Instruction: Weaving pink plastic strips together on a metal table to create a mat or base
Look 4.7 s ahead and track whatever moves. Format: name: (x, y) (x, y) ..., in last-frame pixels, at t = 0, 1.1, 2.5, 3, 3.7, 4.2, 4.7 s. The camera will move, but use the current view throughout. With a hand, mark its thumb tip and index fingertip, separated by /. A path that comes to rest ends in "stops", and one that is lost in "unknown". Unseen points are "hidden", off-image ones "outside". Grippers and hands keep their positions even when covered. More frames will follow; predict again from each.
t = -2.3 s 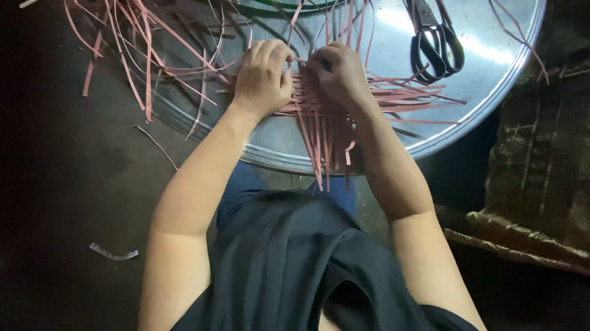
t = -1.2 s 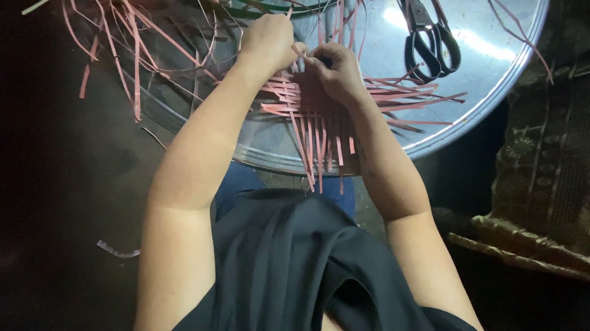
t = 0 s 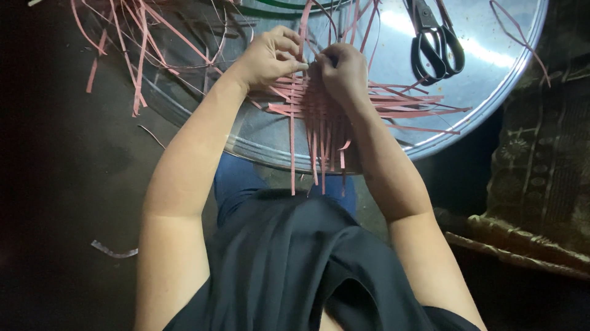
woven pink strip mat: (315, 97) (314, 95) (310, 98) (313, 95) (321, 94) (332, 99) (338, 94)
pink plastic strip: (313, 53) (308, 59) (283, 69) (294, 64) (339, 57) (339, 57) (356, 45)
bunch of loose pink strips: (136, 29) (136, 29) hidden hidden (180, 34) (176, 20) (176, 20)
left hand: (307, 69)/(303, 65) (268, 44)/(267, 58) unknown
right hand: (321, 56)/(321, 61) (309, 61)/(315, 58) (311, 64)/(318, 61) (312, 65)/(320, 61) (340, 51)/(337, 44) (336, 86)/(356, 63) (325, 103)/(351, 61)

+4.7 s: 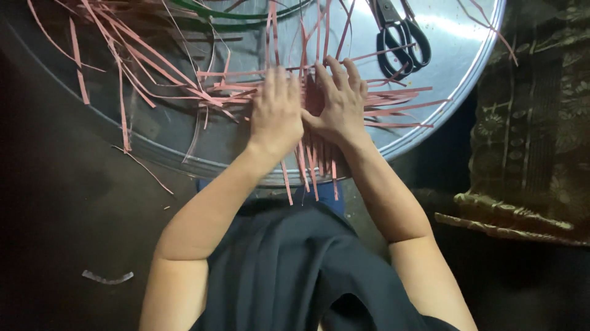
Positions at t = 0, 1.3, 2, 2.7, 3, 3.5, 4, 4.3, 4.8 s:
left hand: (289, 112)/(297, 74) (287, 90)/(288, 76) (294, 90)/(289, 81) (292, 89)/(290, 86) (291, 89)/(288, 86) (297, 97)/(302, 92) (306, 97)/(306, 87) (305, 97)/(307, 87) (317, 104)/(309, 86)
right hand: (296, 110)/(316, 62) (303, 91)/(302, 72) (300, 98)/(309, 76) (302, 97)/(310, 85) (311, 100)/(328, 68) (309, 105)/(327, 75) (308, 103)/(324, 80) (309, 105)/(326, 79) (329, 119)/(337, 86)

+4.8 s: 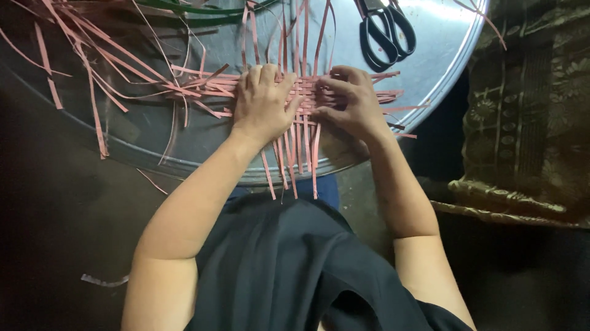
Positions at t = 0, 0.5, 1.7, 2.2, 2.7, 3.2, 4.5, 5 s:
woven pink strip mat: (301, 96) (303, 95) (308, 101) (306, 99) (307, 100) (307, 103) (315, 105) (313, 106)
left hand: (300, 100)/(290, 82) (301, 101)/(292, 78) (303, 107)/(317, 88) (306, 109)/(319, 90) (306, 108)/(313, 96) (307, 109)/(313, 97) (288, 128)/(310, 109) (288, 124)/(301, 110)
right hand: (313, 115)/(319, 81) (313, 116)/(313, 86) (323, 122)/(331, 81) (327, 124)/(328, 92) (323, 125)/(326, 94) (312, 131)/(319, 95) (329, 123)/(325, 119) (329, 126)/(325, 121)

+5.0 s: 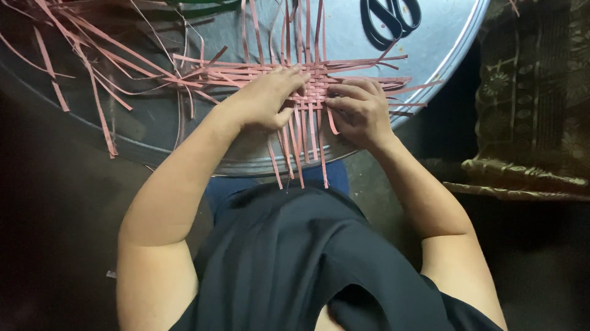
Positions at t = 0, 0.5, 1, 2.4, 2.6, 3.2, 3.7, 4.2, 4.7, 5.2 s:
woven pink strip mat: (309, 86) (312, 86) (319, 85) (284, 90) stops
bunch of loose pink strips: (90, 46) (90, 46) (90, 46) (90, 46) (90, 46) (92, 56) (85, 63) (62, 47) stops
long pink plastic strip: hidden hidden hidden hidden hidden hidden (146, 55) (121, 36) outside outside
left hand: (288, 109)/(300, 94) (290, 107)/(301, 92) (318, 76)/(321, 70) (313, 76)/(313, 82) (195, 36)/(201, 39) (179, 41)/(160, 49) (133, 27)/(146, 37) (92, 16)/(106, 14) outside (245, 8)/outside
right hand: (330, 109)/(325, 104) (329, 109)/(323, 103) (326, 109)/(329, 108) (365, 113)/(358, 103) (369, 112)/(367, 105) (366, 109)/(367, 104) (368, 108)/(368, 103) (372, 107)/(372, 101) (370, 58)/(368, 48) (251, 39)/(254, 9)

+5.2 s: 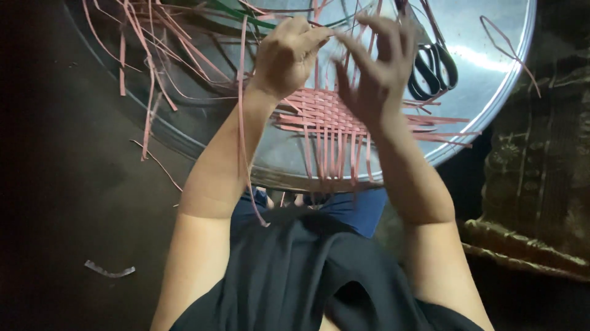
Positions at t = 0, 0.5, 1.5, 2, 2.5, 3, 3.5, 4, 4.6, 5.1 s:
woven pink strip mat: (328, 112) (328, 112) (328, 112) (328, 112) (328, 112) (328, 112) (328, 112) (337, 110) (330, 92) (335, 93)
long pink plastic strip: (330, 29) (334, 36) (286, 10) (285, 4) (324, 25) (339, 16) (349, 14) (405, 27) (400, 43) (373, 54)
left hand: (316, 38)/(328, 32) (323, 39)/(331, 36) (280, 9)/outside (273, 2)/outside (305, 25)/(320, 18) (305, 18)/outside (302, 16)/(305, 18) (350, 117)/(363, 100) (342, 94)/(351, 70) (343, 96)/(345, 75)
right hand: (324, 62)/(330, 40) (246, 159)/(227, 156) (507, 13)/(529, 4) (445, 11)/outside (328, 40)/(326, 25) (421, 12)/(414, 15) (378, 20)/(381, 18) (428, 11)/(427, 6) (404, 47)/(398, 44) (387, 61)/(373, 57)

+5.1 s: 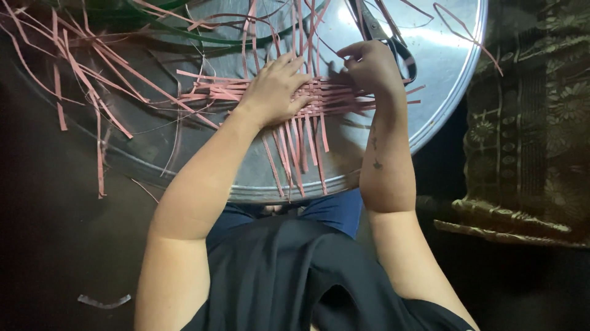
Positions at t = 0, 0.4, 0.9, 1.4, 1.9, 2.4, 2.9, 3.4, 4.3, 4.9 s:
long pink plastic strip: (336, 53) (345, 43) (346, 46) (338, 54) (336, 23) (360, 41) (328, 58) (333, 48) (333, 57) (327, 46)
left hand: (311, 99)/(311, 77) (309, 99)/(310, 77) (309, 97)/(318, 72) (314, 103)/(321, 78) (313, 103)/(324, 80) (317, 105)/(325, 77) (318, 105)/(324, 78) (318, 105)/(324, 77) (319, 104)/(325, 79) (310, 79)/(311, 70)
right hand: (350, 59)/(336, 55) (355, 46)/(348, 44) (364, 52)/(352, 50) (352, 60)/(344, 60) (350, 32)/(344, 23) (364, 50)/(355, 44) (335, 58)/(324, 55) (334, 57)/(333, 56) (338, 64)/(336, 65) (342, 53)/(331, 52)

